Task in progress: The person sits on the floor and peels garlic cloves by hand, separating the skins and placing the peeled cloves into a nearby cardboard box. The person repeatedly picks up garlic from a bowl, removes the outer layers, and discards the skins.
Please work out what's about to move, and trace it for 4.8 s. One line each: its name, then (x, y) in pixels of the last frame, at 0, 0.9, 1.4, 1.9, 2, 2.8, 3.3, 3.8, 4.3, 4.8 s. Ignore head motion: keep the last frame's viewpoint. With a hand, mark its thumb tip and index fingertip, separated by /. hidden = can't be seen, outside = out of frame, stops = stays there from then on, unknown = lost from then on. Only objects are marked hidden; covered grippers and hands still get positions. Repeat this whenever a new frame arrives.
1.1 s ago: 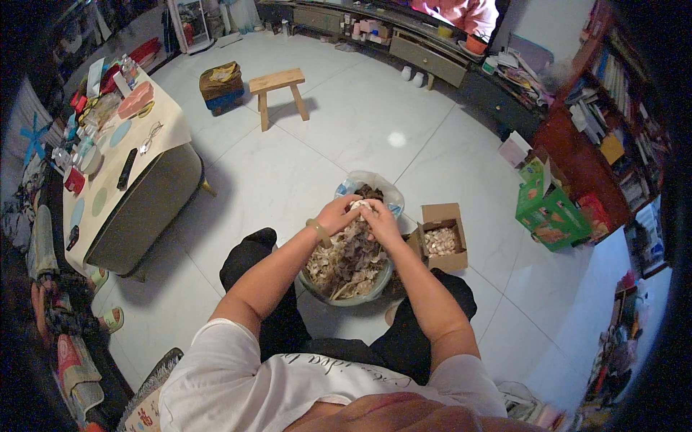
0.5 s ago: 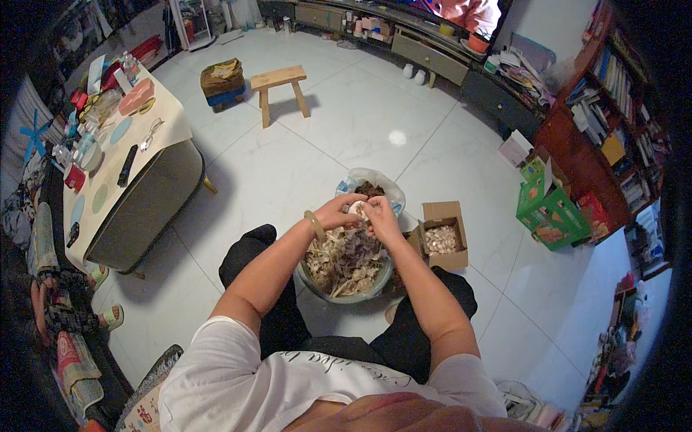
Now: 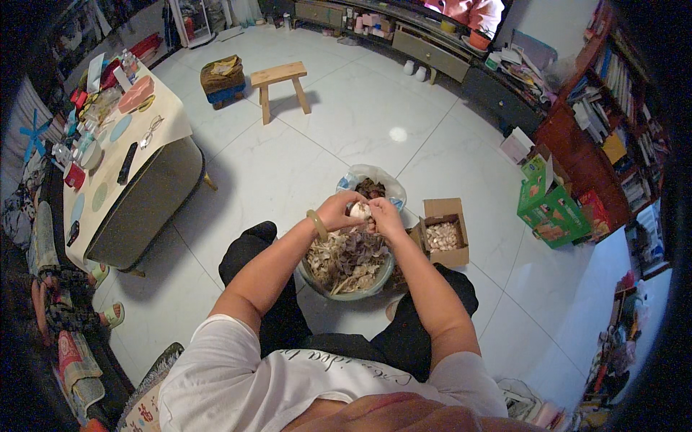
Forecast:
white garlic bulb: (360, 212) (356, 209) (359, 206) (357, 209) (355, 206) (366, 210) hidden hidden hidden (345, 208)
left hand: (362, 223)/(365, 203) (362, 218)/(358, 200) (362, 216)/(363, 197) (363, 223)/(362, 201) (362, 219)/(357, 199) (366, 210)/(369, 197) (364, 207)/(368, 199) (361, 201)/(363, 204) (358, 195)/(358, 198) (340, 196)/(343, 194)
right hand: (369, 205)/(367, 206) (360, 208)/(364, 204) (371, 200)/(366, 205) (372, 202)/(375, 202) (370, 202)/(375, 201) (368, 201)/(368, 208) (368, 202)/(367, 209) (365, 205)/(368, 208) (365, 200)/(361, 202) (359, 204)/(348, 200)

